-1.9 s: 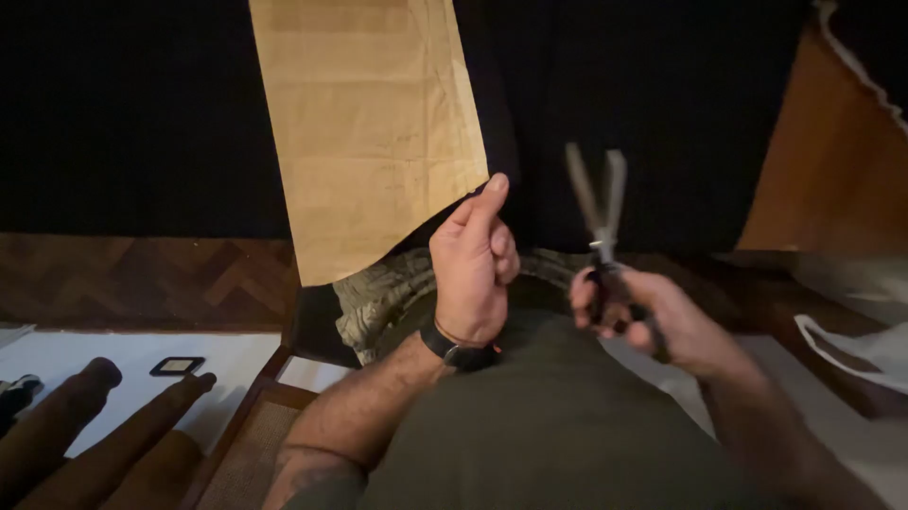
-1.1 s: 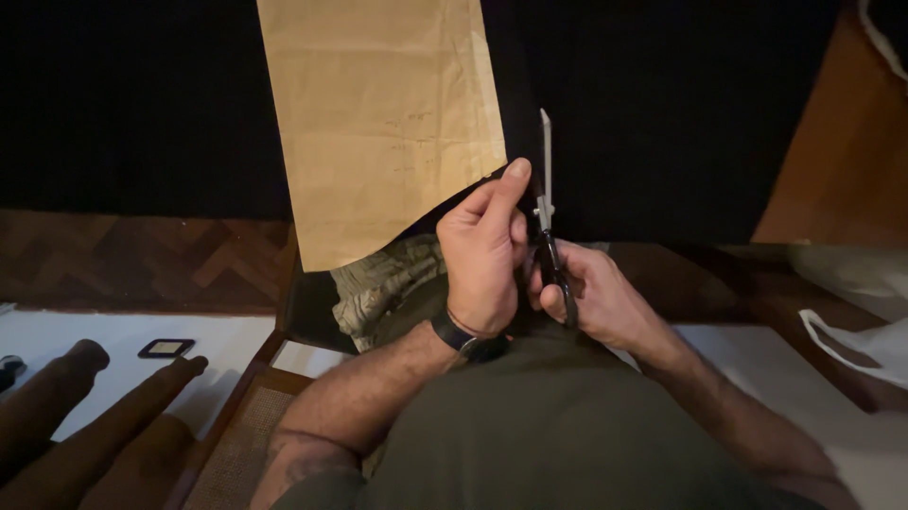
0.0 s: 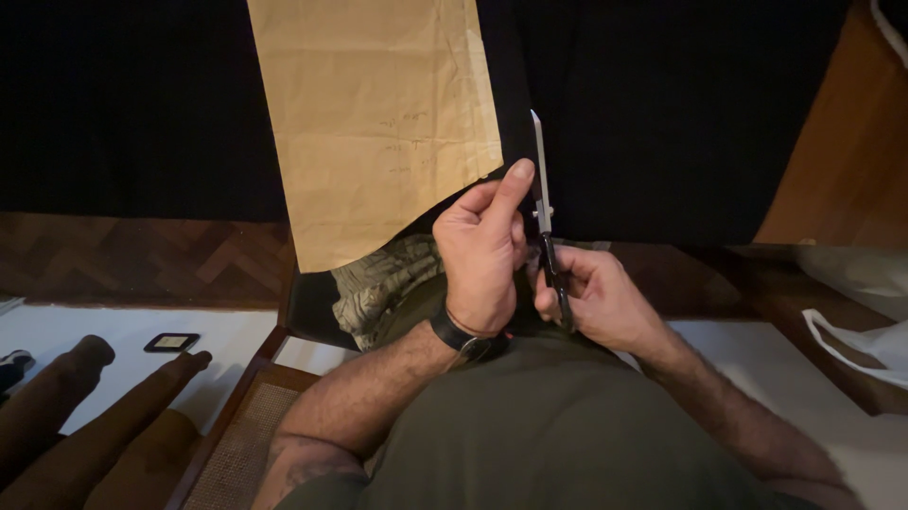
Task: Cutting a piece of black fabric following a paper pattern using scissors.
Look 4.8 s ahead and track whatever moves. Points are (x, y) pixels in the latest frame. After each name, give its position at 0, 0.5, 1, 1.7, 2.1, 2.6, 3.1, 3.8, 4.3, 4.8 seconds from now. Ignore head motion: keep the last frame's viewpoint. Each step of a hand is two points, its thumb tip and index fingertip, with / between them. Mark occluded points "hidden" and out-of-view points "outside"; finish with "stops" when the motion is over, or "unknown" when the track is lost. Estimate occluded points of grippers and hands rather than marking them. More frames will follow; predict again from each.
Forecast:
metal scissors with black handles: (543, 217) (548, 208) (550, 200) (552, 186) (554, 182) (567, 176) (568, 179) (575, 190) (578, 185) (581, 174)
left hand: (518, 171)/(526, 196) (520, 170)/(527, 198) (528, 171)/(529, 208) (528, 178)/(536, 204) (530, 179)/(539, 201) (538, 221)/(544, 218) (541, 175)/(544, 145) (541, 171)/(549, 148) (552, 178)/(559, 152) (553, 182)/(561, 156)
right hand: (542, 298)/(541, 292) (566, 285)/(549, 290) (548, 282)/(546, 281) (555, 258)/(548, 267) (559, 251)/(553, 266) (586, 235)/(565, 261) (576, 244)/(564, 268) (585, 257)/(572, 276) (573, 255)/(581, 281) (594, 242)/(577, 270)

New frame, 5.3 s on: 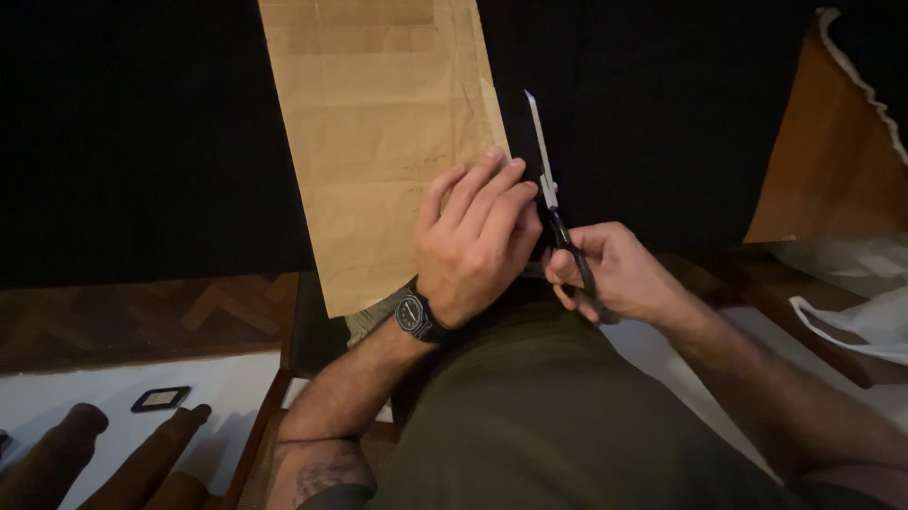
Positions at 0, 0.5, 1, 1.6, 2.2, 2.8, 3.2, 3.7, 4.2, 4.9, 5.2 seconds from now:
metal scissors with black handles: (549, 194) (561, 207) (554, 194) (548, 199) (549, 192) (549, 186) (551, 189) (558, 192) (556, 186) (554, 173) (553, 173)
left hand: (525, 202)/(527, 182) (515, 195)/(515, 182) (522, 202)/(526, 187) (522, 209)/(523, 201) (526, 215)/(526, 206) (530, 217)/(528, 209) stops
right hand: (556, 261)/(557, 282) (599, 268)/(563, 295) (573, 263)/(558, 285) (546, 269)/(558, 289) (559, 266)/(562, 283) (569, 256)/(564, 277) (552, 258)/(555, 277) (585, 270)/(564, 278) (564, 266)/(552, 266) (568, 250)/(557, 261) (559, 249)/(546, 258)

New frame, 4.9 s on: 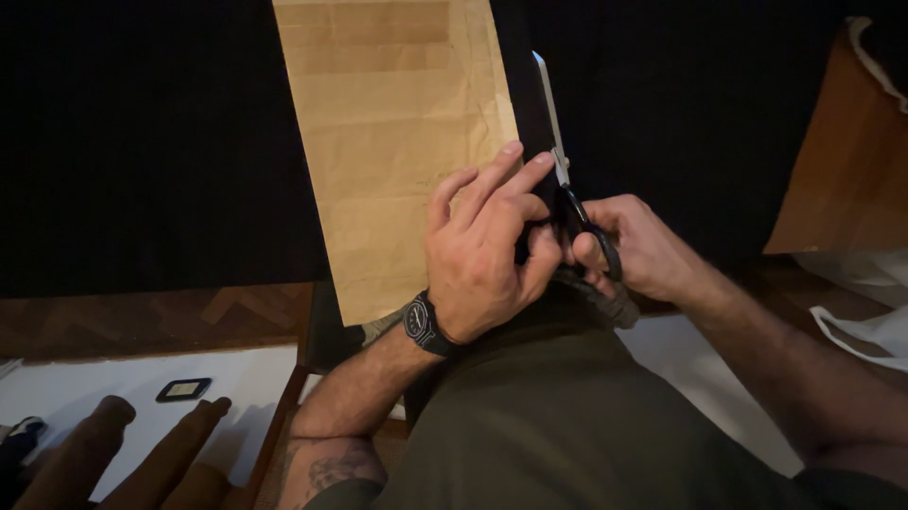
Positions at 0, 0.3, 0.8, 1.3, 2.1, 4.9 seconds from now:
metal scissors with black handles: (562, 169) (561, 169) (566, 166) (570, 171) (750, 143) (541, 160)
left hand: (538, 221)/(533, 214) (538, 221)/(535, 213) (536, 218)/(536, 209) (485, 67)/(487, 40) (459, 68)/(489, 18) (533, 42)/outside
right hand: (579, 249)/(570, 259) (569, 248)/(558, 257) (579, 241)/(578, 257) (578, 245)/(582, 257) (710, 254)/(661, 231) (553, 220)/(560, 236)

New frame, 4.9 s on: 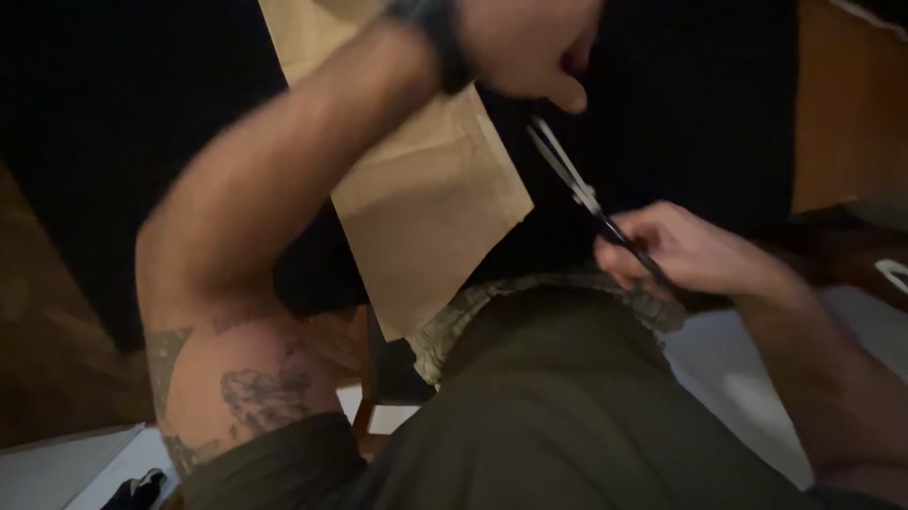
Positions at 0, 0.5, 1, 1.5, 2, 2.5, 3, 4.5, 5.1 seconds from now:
metal scissors with black handles: (587, 200) (692, 71) (669, 4) (712, 82) (671, 141) (584, 194) (571, 180) (578, 178) (598, 152)
left hand: (572, 97)/(569, 60) (475, 220)/(442, 113) (470, 191)/(440, 73) (469, 192)/(439, 83) (520, 167)/(502, 146) (470, 158)/(459, 152) (534, 173)/(523, 154) (530, 173)/(518, 159) (527, 172)/(514, 160)
right hand: (602, 255)/(613, 273) (644, 144)/(627, 127) (639, 83)/(635, 101) (695, 174)/(662, 179) (682, 226)/(642, 236) (596, 257)/(603, 284) (578, 229)/(592, 275) (593, 227)/(598, 275) (647, 196)/(624, 271)

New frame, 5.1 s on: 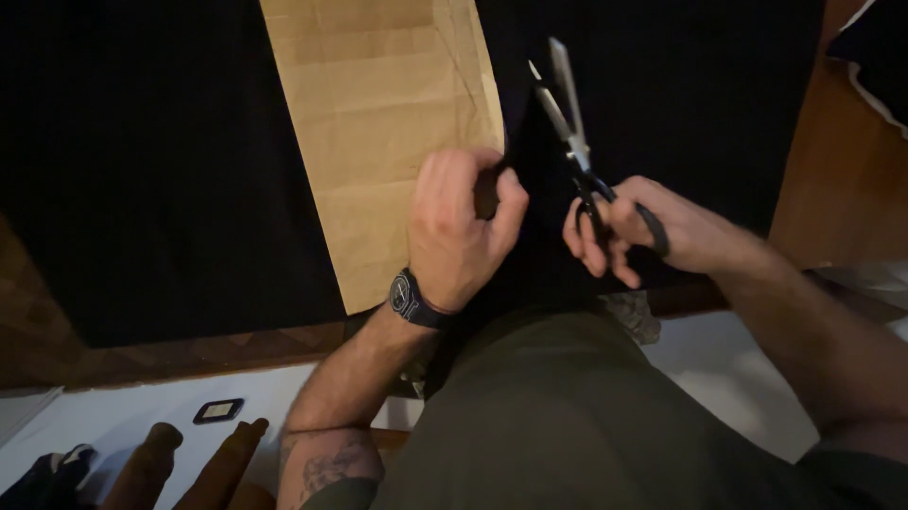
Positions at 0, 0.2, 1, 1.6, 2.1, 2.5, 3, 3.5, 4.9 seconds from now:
metal scissors with black handles: (579, 154) (591, 180) (542, 141) (541, 141) (545, 146) (544, 131) (546, 120) (575, 127) (547, 117)
left hand: (510, 174)/(498, 162) (495, 168)/(483, 159) (521, 183)/(514, 160) (522, 183)/(515, 163) (523, 186)/(517, 166) (527, 194)/(521, 171) (533, 192)/(526, 167) (531, 191)/(527, 169) (548, 213)/(533, 186)
right hand: (629, 209)/(596, 265) (613, 228)/(625, 283) (551, 204)/(576, 245) (546, 208)/(572, 245) (543, 200)/(571, 248) (561, 192)/(570, 236) (550, 192)/(560, 225) (595, 190)/(582, 237) (542, 185)/(569, 224)

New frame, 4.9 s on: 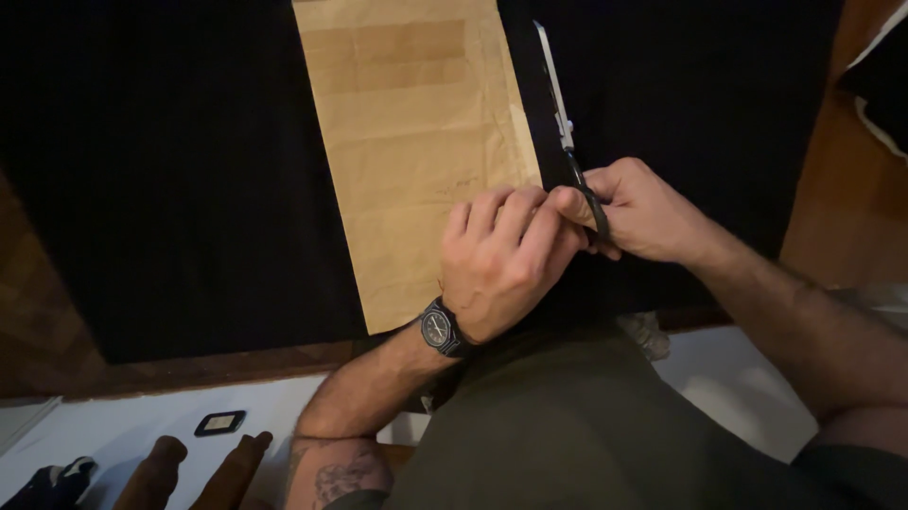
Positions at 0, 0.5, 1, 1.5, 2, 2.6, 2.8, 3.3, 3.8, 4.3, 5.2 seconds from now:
metal scissors with black handles: (565, 132) (568, 116) (561, 101) (553, 96) (548, 78) (543, 50) (568, 69) (547, 31) (533, 6) (546, 20) (554, 7)
left hand: (568, 228)/(555, 201) (566, 217)/(563, 185) (570, 219)/(567, 188) (567, 219)/(566, 191) (566, 219)/(567, 190) (565, 219)/(567, 193) (561, 220)/(566, 201) (562, 227)/(567, 210) (561, 230)/(566, 215) stops
right hand: (560, 199)/(583, 237) (585, 175)/(591, 221) (566, 164)/(588, 206) (571, 148)/(587, 204) (552, 135)/(583, 187) (563, 89)/(584, 166) (615, 100)/(586, 186) (585, 67)/(566, 157) (564, 40)/(565, 118) (575, 61)/(573, 146) (581, 46)/(576, 142)

